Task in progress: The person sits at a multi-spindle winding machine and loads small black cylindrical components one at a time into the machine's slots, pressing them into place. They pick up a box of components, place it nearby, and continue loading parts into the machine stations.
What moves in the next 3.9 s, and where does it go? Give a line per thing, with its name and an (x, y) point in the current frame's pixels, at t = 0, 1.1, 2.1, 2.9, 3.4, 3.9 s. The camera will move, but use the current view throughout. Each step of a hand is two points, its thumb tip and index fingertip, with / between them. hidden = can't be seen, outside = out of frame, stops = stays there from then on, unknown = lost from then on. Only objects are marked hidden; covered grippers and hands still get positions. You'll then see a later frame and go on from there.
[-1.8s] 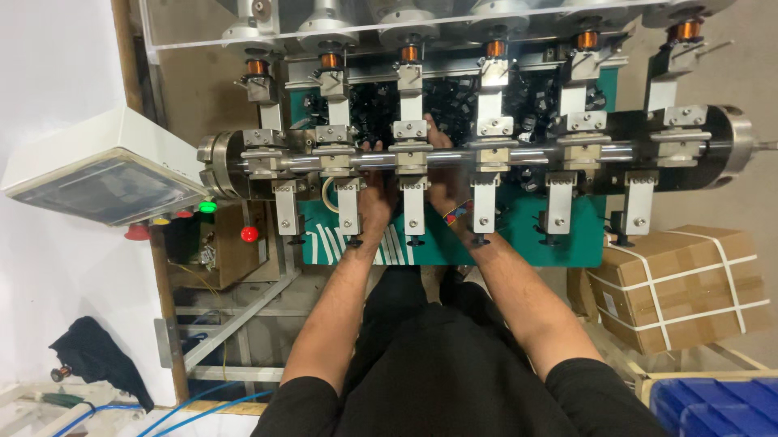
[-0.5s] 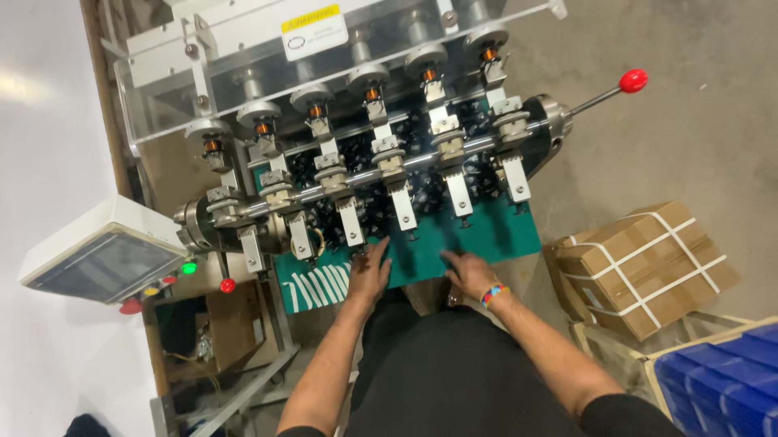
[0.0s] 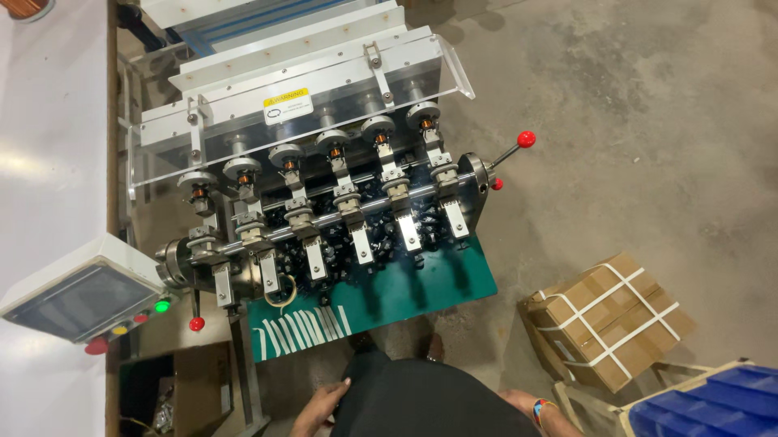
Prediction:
long lever with red knob: (525, 140) (525, 140) (525, 140) (519, 156) (524, 156) (527, 156)
left hand: (352, 375)/(347, 387) (317, 377)/(306, 394) (193, 323)/(214, 325) (192, 276)/(221, 288) (196, 279)/(229, 293) (199, 283)/(229, 297)
right hand: (475, 394)/(465, 399) (480, 399)/(483, 405) (503, 255)/(510, 259) (491, 133)/(504, 125) (494, 133)/(509, 135) (498, 134)/(517, 140)

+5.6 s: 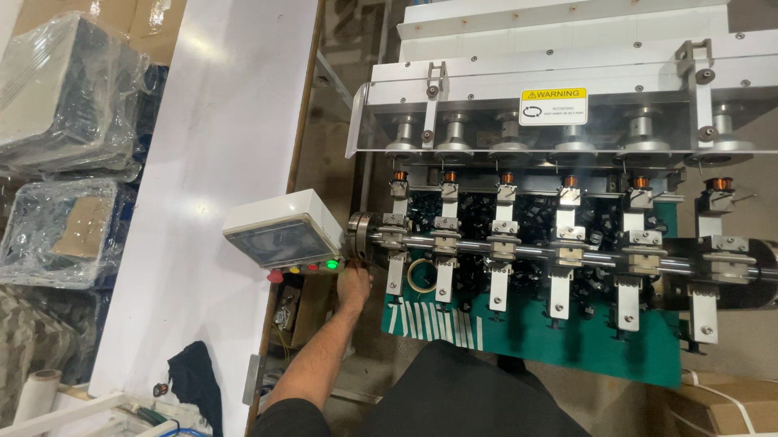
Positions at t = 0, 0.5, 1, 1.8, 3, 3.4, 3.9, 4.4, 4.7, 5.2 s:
roll of masking tape: (422, 276) (422, 276) (422, 276) (422, 276) (425, 277) (469, 285) (572, 398) (602, 397) (622, 419) (625, 422)
left hand: (360, 257)/(367, 266) (352, 244)/(371, 253) (322, 253)/(357, 251) (463, 340)/(462, 336) (422, 350)/(424, 347) (461, 330)/(468, 321) (479, 303)/(482, 294) (468, 291)/(468, 284) (604, 348)/(618, 330) (620, 423)/(617, 385)

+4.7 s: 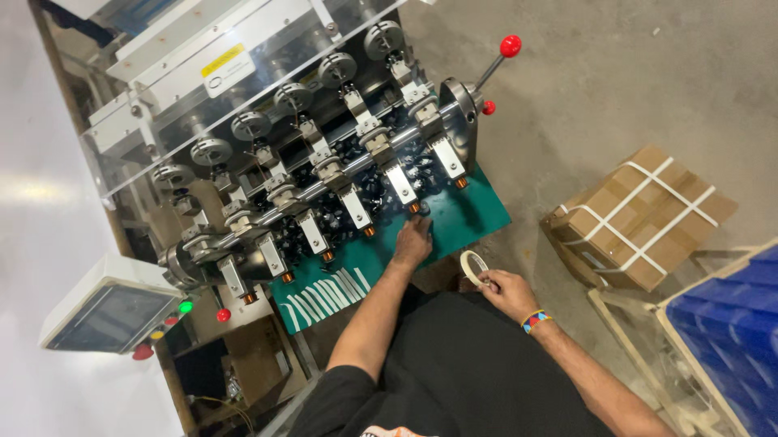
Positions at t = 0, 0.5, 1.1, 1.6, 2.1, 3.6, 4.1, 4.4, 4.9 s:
roll of masking tape: (475, 269) (479, 270) (458, 283) (460, 282) (446, 274) (445, 281) (441, 286) (440, 288) (431, 281)
left hand: (435, 227)/(436, 207) (472, 273)/(462, 248) (458, 286)/(443, 279) (438, 245)/(428, 241) (432, 234)/(424, 222) (432, 261)/(420, 257) (425, 259)/(407, 242) (430, 277)/(418, 274) (416, 245)/(402, 228)
right hand: (477, 284)/(477, 273) (475, 282)/(476, 272) (449, 288)/(451, 283) (455, 271)/(454, 293) (433, 262)/(444, 283) (434, 273)/(434, 285) (422, 282)/(431, 291) (422, 283)/(426, 290) (416, 271)/(424, 289)

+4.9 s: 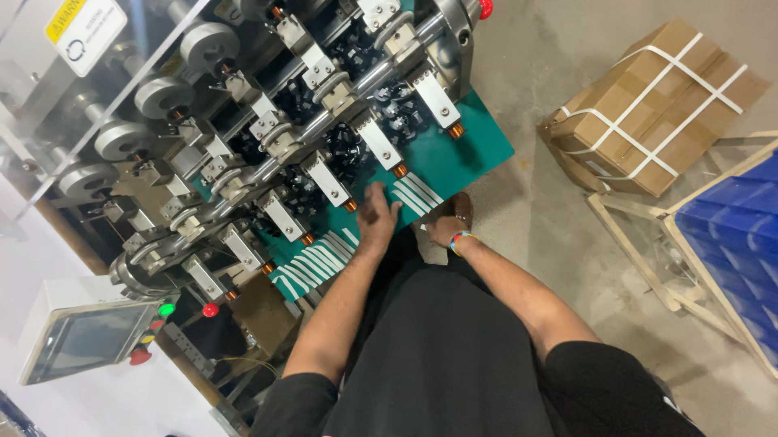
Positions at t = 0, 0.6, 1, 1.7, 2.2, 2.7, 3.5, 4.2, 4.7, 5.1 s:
roll of masking tape: (427, 228) (429, 233) (422, 241) (418, 240) (417, 242) (409, 249) (403, 249) (397, 248) (392, 261) (385, 261)
left hand: (405, 194)/(385, 176) (401, 193)/(393, 191) (419, 239)/(399, 218) (393, 202)/(372, 183) (386, 207)/(376, 207) (411, 244)/(398, 237) (396, 248)/(380, 235) (369, 215)/(347, 198) (366, 222)/(355, 221) (370, 241)/(353, 224)
right hand: (408, 220)/(420, 236) (415, 216)/(413, 237) (400, 248)/(403, 240) (399, 229)/(410, 248) (402, 227)/(401, 247) (383, 259)/(389, 251) (381, 257)/(387, 250) (382, 244)/(390, 257) (381, 247)/(381, 261) (363, 259)/(377, 260)

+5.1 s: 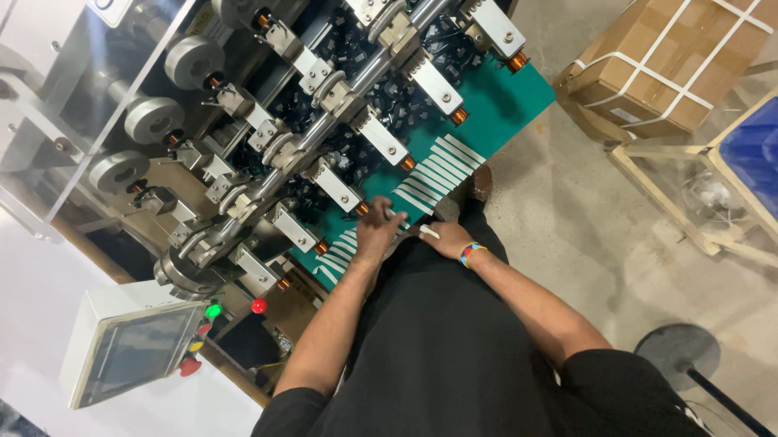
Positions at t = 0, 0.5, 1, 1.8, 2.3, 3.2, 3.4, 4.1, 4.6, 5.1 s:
roll of masking tape: (429, 232) (435, 228) (425, 227) (426, 230) (422, 230) (421, 234) (416, 250) (424, 234) (450, 212) (294, 200)
left hand: (414, 211)/(393, 196) (399, 191)/(388, 189) (403, 213)/(391, 202) (392, 192)/(386, 193) (394, 226)/(382, 218) (387, 214)/(371, 197) (417, 250)/(403, 239) (381, 210)/(360, 198) (352, 218)/(346, 215) (381, 269)/(378, 267)
right hand: (407, 232)/(420, 233) (420, 214)/(423, 229) (418, 217)/(432, 222) (410, 219)/(415, 236) (401, 231)/(416, 229) (400, 233)/(406, 230) (401, 263)/(404, 251) (405, 227)/(424, 234) (431, 232)/(434, 222) (316, 211)/(288, 202)

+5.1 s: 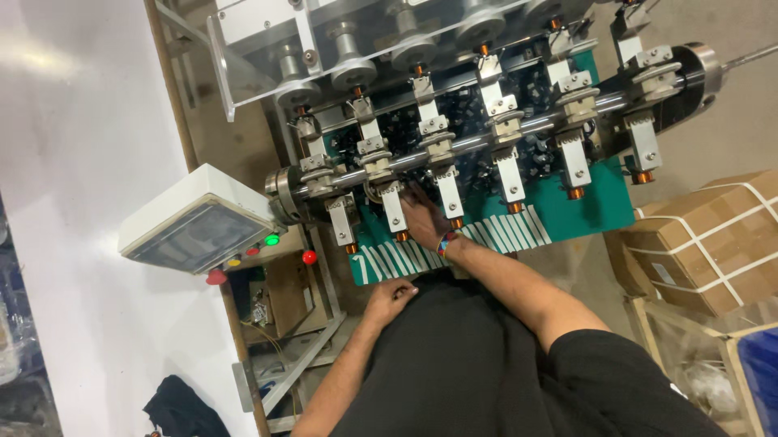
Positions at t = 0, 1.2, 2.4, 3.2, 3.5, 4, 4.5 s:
black-handled scissors: hidden hidden (644, 216) (708, 35) (693, 47) outside (689, 51)
left hand: (417, 291)/(413, 288) (494, 273)/(485, 278) (510, 176)/(501, 181) (627, 26)/(603, 43) (621, 28)/(605, 36) (657, 38)/(649, 37) (571, 32)/(552, 55)
right hand: (400, 213)/(384, 193) (553, 158)/(540, 147) (647, 224)/(639, 211) (736, 48)/(715, 8) (711, 57)/(692, 25) outside (722, 67)/(705, 20)

